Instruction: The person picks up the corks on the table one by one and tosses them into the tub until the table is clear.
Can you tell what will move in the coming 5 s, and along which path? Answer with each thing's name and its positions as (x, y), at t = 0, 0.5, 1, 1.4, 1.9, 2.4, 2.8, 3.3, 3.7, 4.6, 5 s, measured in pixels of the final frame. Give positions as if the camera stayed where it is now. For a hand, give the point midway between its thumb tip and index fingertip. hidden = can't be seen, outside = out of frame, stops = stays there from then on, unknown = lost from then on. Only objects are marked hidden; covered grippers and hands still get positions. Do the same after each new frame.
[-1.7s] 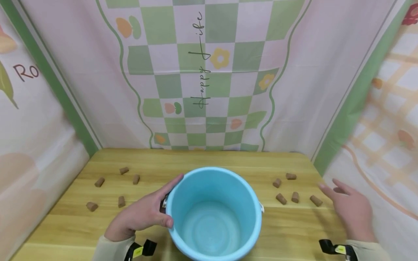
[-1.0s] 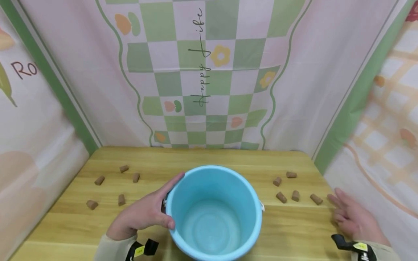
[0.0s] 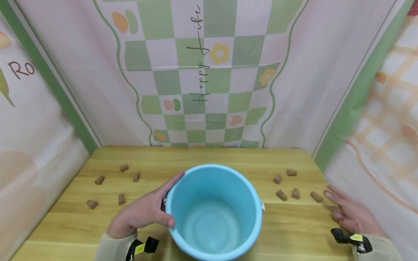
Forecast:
right hand: (336, 187) (328, 190) (329, 192) (325, 191) (325, 195) (323, 195) (321, 195) (322, 195) (321, 194) (322, 192) (326, 192)

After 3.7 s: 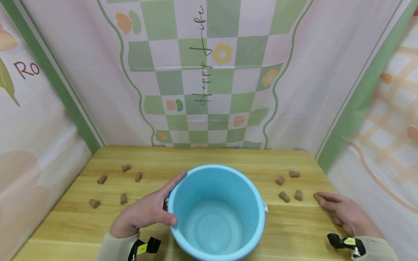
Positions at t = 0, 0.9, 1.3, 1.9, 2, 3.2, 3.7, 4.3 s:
right hand: (324, 196) (325, 194) (329, 194) stops

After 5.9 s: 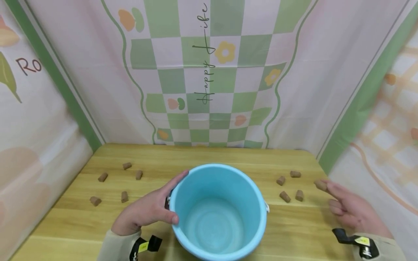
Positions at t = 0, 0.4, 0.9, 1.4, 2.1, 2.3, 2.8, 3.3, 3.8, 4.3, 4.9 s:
brown cork: hidden (314, 176) (297, 168) (279, 169) (260, 178) (257, 180) (253, 181) (248, 192) (202, 211) stops

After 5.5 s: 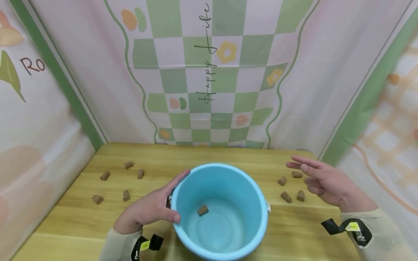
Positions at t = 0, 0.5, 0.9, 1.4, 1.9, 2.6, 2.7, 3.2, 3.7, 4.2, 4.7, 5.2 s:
right hand: (305, 162) (316, 163) (323, 166) unknown

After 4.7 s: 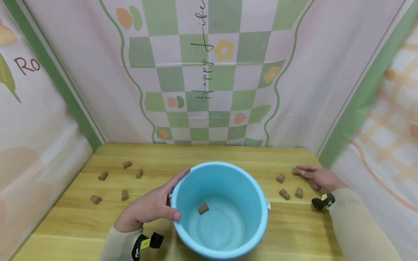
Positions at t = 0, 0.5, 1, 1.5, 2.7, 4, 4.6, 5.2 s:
brown cork: (297, 171) (297, 171) (300, 171) (303, 173) (312, 169) (270, 158) (256, 176) (253, 185)
right hand: (306, 170) (306, 169) (309, 170) (313, 172) (321, 168) (282, 157) (269, 172) (264, 181)

